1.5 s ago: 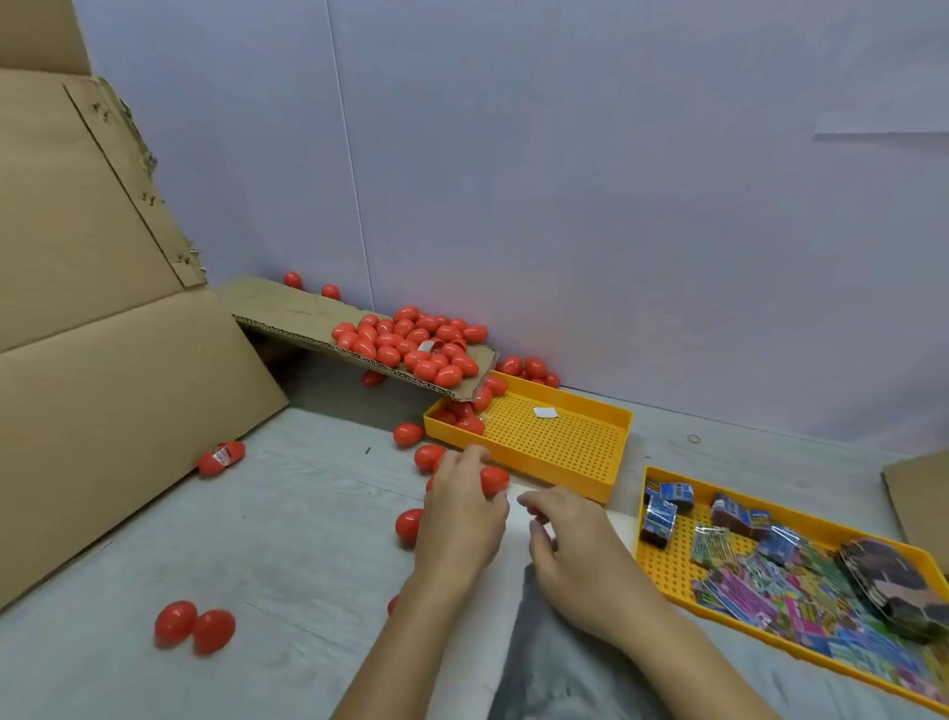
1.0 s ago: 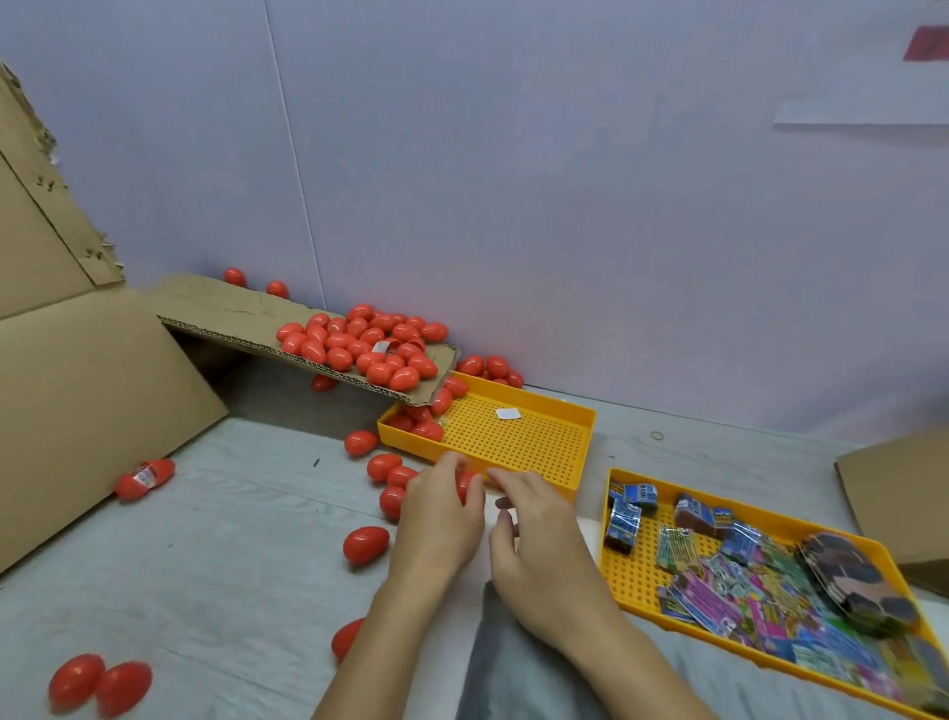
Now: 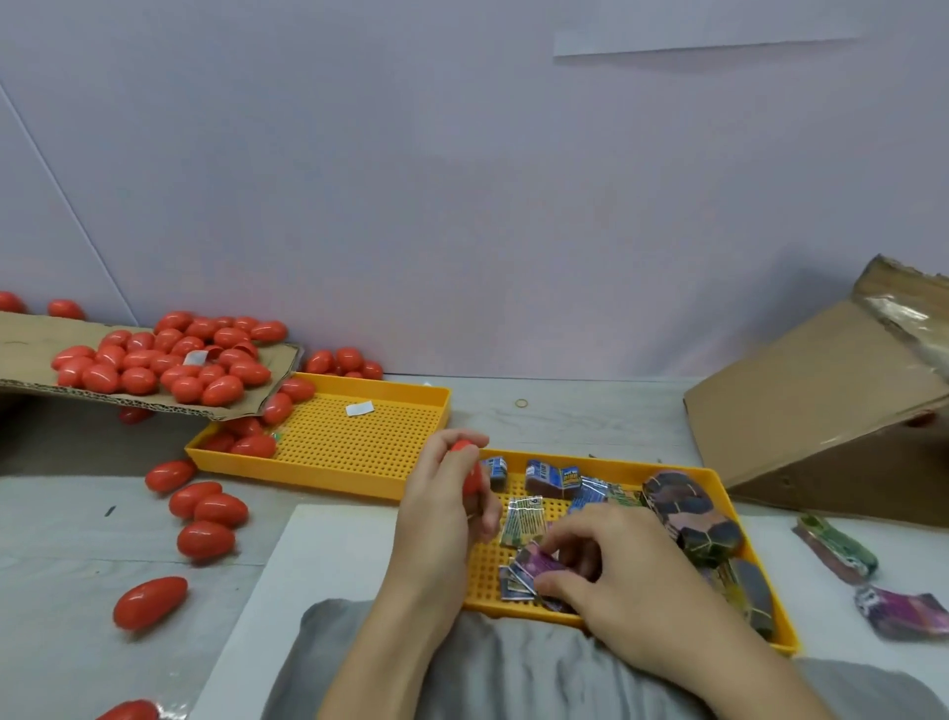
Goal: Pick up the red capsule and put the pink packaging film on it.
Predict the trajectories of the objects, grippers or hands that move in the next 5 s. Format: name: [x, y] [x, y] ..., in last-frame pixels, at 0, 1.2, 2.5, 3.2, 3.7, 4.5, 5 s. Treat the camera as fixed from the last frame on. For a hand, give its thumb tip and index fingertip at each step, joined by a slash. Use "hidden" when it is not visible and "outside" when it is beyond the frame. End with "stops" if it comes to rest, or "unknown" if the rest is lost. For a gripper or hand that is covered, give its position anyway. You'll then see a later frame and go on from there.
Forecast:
red capsule: [469, 469] [480, 473] [502, 492] [508, 500] [495, 490] [510, 504] [502, 484]
pink packaging film: [540, 564] [549, 518] [565, 495] [578, 506] [559, 491] [576, 495] [557, 506]
left hand: [471, 446]/[493, 446] [495, 457]/[511, 454] [563, 466]/[560, 508] [567, 492]/[571, 505] [549, 477]/[551, 497] [572, 497]/[564, 499] [552, 489]/[546, 497]
right hand: [523, 570]/[532, 556] [549, 514]/[548, 517] [572, 472]/[552, 481] [591, 486]/[572, 456] [574, 491]/[566, 463] [574, 493]/[583, 463] [551, 511]/[549, 479]

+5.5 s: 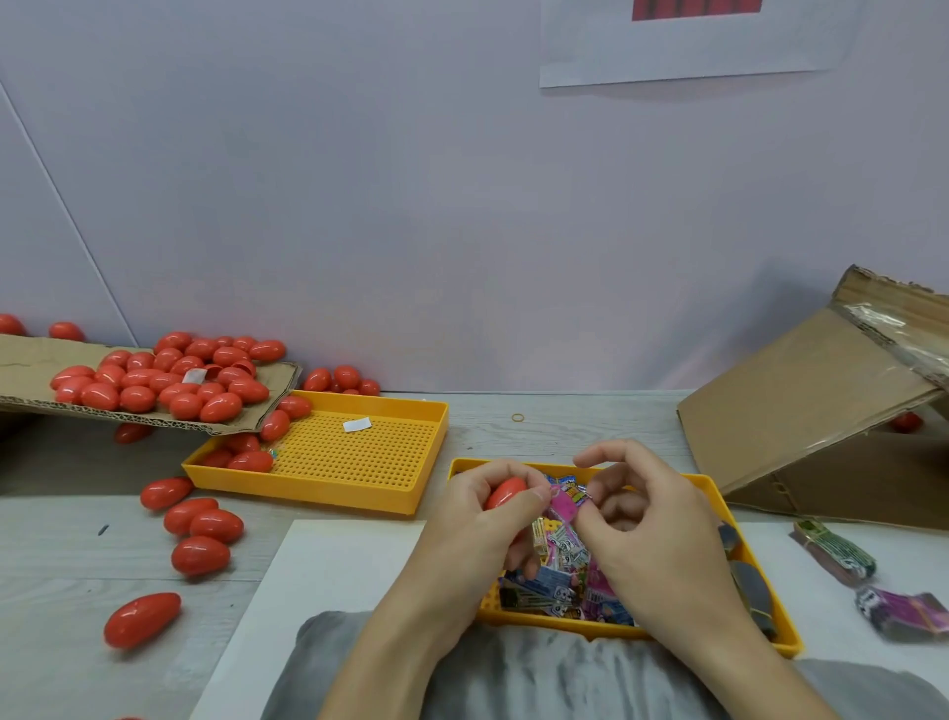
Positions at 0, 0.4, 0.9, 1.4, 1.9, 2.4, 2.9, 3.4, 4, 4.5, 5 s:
red capsule: [506, 493] [514, 495] [515, 498] [508, 494] [502, 491] [499, 462] [511, 453] [507, 455] [494, 446] [468, 438] [453, 438]
pink packaging film: [566, 502] [568, 502] [557, 489] [557, 492] [568, 484] [579, 478] stops
left hand: [555, 490]/[552, 502] [569, 498]/[560, 494] [560, 504]/[556, 469] [551, 503]/[557, 463] [548, 482]/[544, 456] [534, 470]/[514, 427] [527, 465]/[521, 423] [514, 461]/[508, 431] [488, 449]/[495, 415] [462, 437]/[489, 413] [456, 446]/[483, 416]
right hand: [571, 507]/[570, 472] [576, 500]/[576, 464] [559, 500]/[543, 482] [541, 513]/[555, 501] [580, 468]/[581, 496] [592, 459]/[584, 493] stops

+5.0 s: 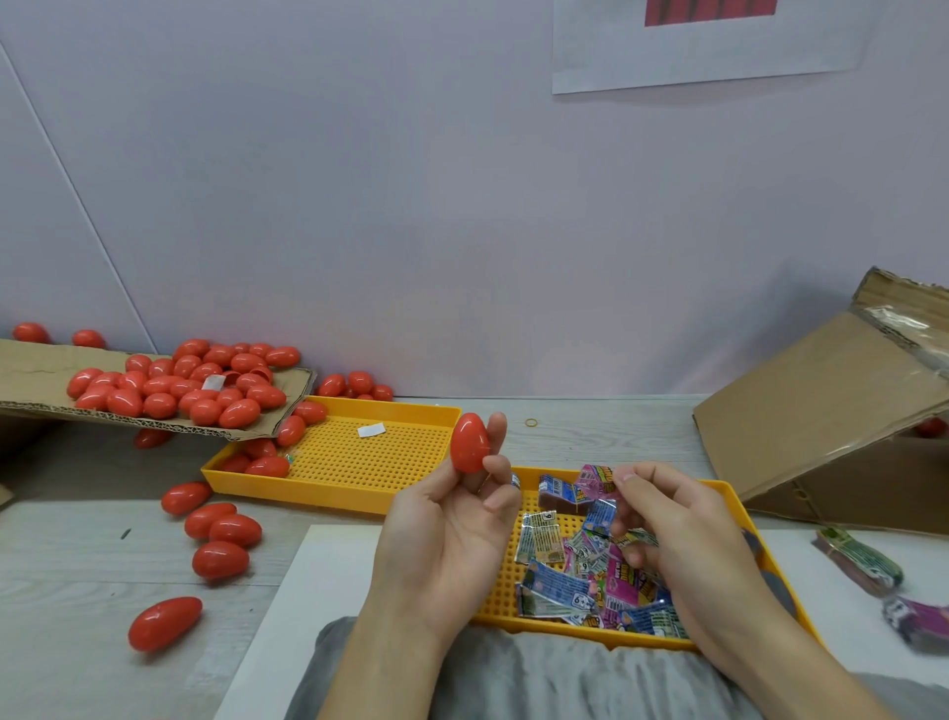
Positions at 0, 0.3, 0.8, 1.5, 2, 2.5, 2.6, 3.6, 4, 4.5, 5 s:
red capsule: [470, 444] [492, 447] [557, 485] [555, 479] [554, 488] [571, 502] [572, 502] [556, 482] [568, 493] [557, 490] [574, 490]
pink packaging film: [595, 481] [598, 482] [603, 468] [576, 466] [574, 482] [594, 499] [593, 499] [571, 472] [580, 478] [564, 478] [573, 489]
left hand: [473, 452]/[499, 422] [481, 443]/[507, 427] [547, 470]/[550, 461] [582, 490]/[561, 466] [572, 500]/[542, 464] [591, 526]/[559, 475] [591, 526]/[564, 477] [580, 496]/[572, 466] [590, 501]/[581, 479] [584, 479]/[583, 471] [559, 463]/[594, 481]
right hand: [613, 467]/[602, 494] [614, 465]/[602, 490] [614, 462]/[603, 465] [600, 477]/[585, 482] [585, 483]/[584, 479] [596, 473]/[592, 484] [599, 476]/[591, 484] [575, 507]/[575, 466] [561, 525]/[579, 483] [558, 526]/[566, 475] [554, 520]/[567, 476]

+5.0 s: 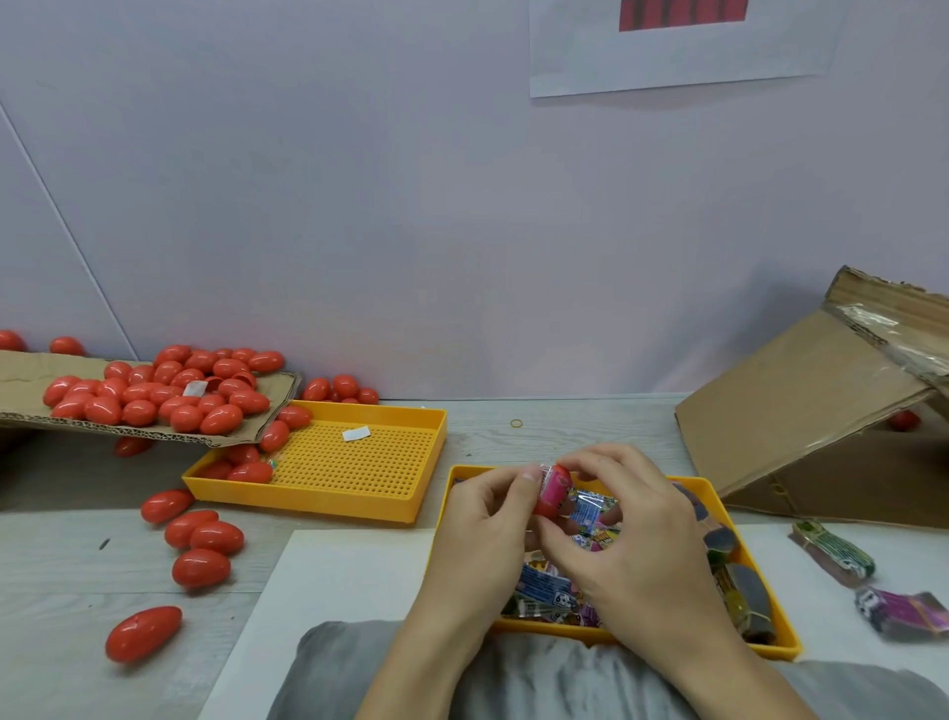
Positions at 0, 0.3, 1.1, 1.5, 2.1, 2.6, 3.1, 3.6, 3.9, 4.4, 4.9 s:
red capsule: [553, 490] [548, 499] [539, 496] [542, 498] [538, 510] [555, 496] [556, 489] [563, 487] [557, 492] [547, 480] [545, 470]
pink packaging film: [552, 488] [548, 492] [536, 495] [539, 497] [543, 503] [557, 492] [556, 489] [563, 492] [557, 492] [548, 483] [545, 469]
left hand: [538, 463]/[573, 480] [530, 473]/[584, 497] [575, 479]/[605, 530] [578, 485]/[608, 521] [526, 461]/[578, 487] [527, 470]/[571, 497] [540, 470]/[566, 485] [557, 472]/[568, 484] [540, 472]/[579, 497] [542, 474]/[528, 464] [553, 479]/[544, 460]
right hand: [533, 520]/[546, 475] [534, 523]/[533, 476] [537, 533]/[519, 489] [543, 539]/[518, 488] [534, 538]/[514, 476] [536, 523]/[534, 458] [535, 512]/[539, 445] [529, 518]/[545, 459] [533, 524]/[542, 458] [551, 499]/[545, 460] [558, 489]/[561, 446]

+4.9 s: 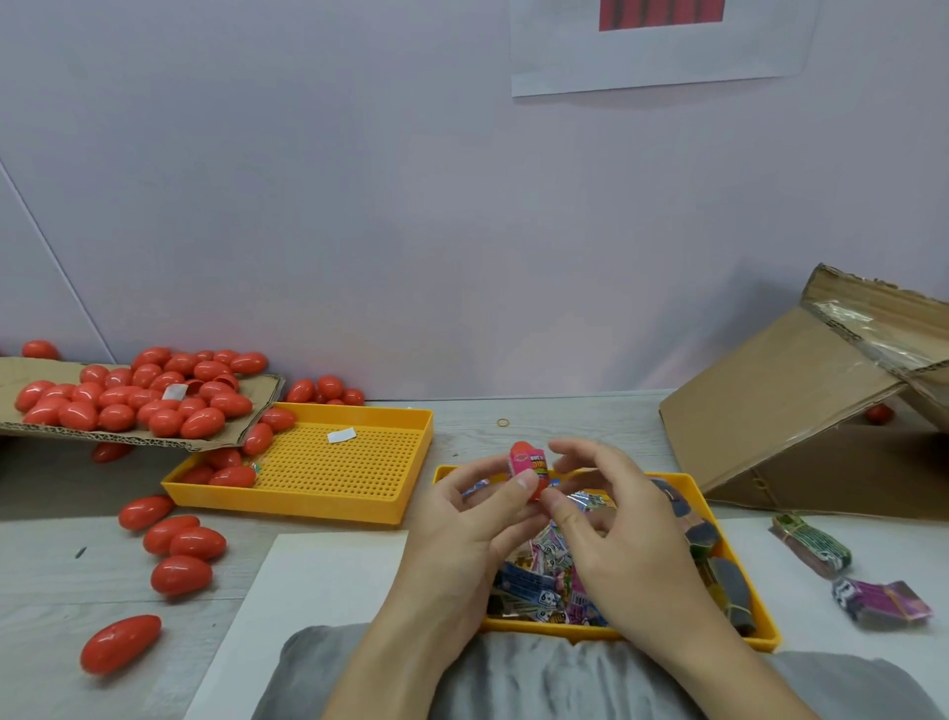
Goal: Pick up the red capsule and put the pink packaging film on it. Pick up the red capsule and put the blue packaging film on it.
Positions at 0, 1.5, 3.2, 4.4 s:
red capsule: [528, 469] outside hidden hidden
pink packaging film: [528, 468] outside hidden hidden
red capsule: [329, 386] [329, 386] [385, 365] [522, 456]
left hand: [536, 478]/[529, 459] [524, 478]/[542, 488] [393, 373]/[382, 355] [541, 457]/[534, 430]
right hand: [542, 488]/[544, 445] [635, 446]/[606, 443] [560, 507]/[531, 518] [528, 578]/[540, 565]

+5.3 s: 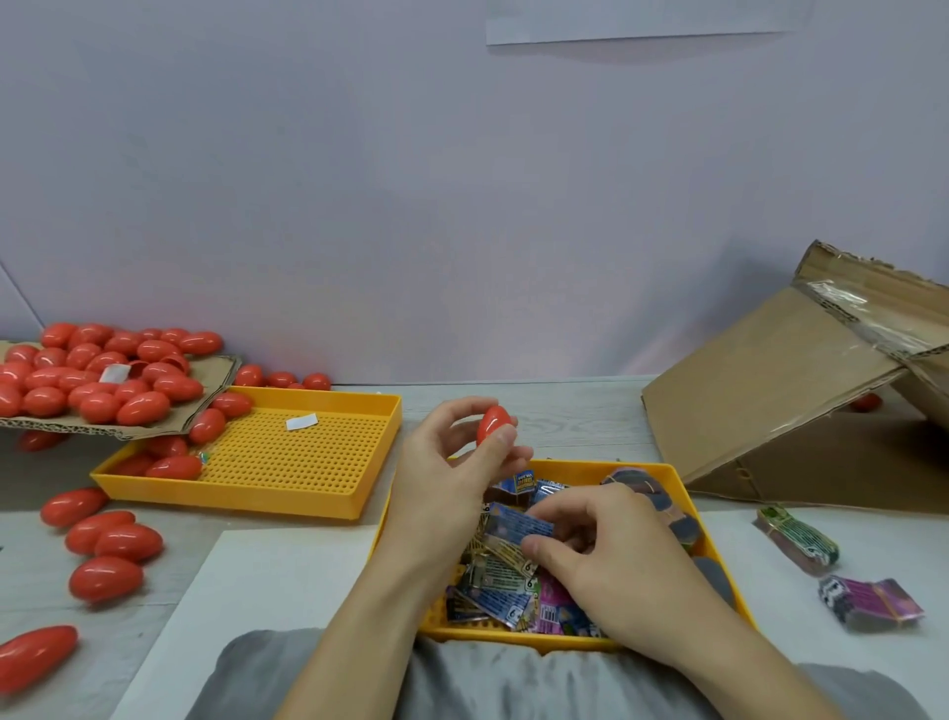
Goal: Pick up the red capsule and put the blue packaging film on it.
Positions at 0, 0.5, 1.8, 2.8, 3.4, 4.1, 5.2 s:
red capsule: [495, 426] [470, 429] [485, 428] [462, 437] [475, 424] [497, 462] [484, 457]
blue packaging film: [517, 526] [511, 526] [522, 516] [527, 496] [530, 496] [565, 460] [549, 466]
left hand: [512, 422]/[505, 403] [480, 408]/[495, 387] [482, 400]/[498, 392] [470, 413]/[491, 413] [482, 407]/[500, 406] [552, 452]/[557, 467] [546, 446]/[523, 479]
right hand: [515, 533]/[524, 532] [510, 519]/[519, 543] [526, 498]/[549, 542] [535, 480]/[543, 533] [541, 476]/[541, 508] [563, 453]/[582, 427] [553, 471]/[584, 493]

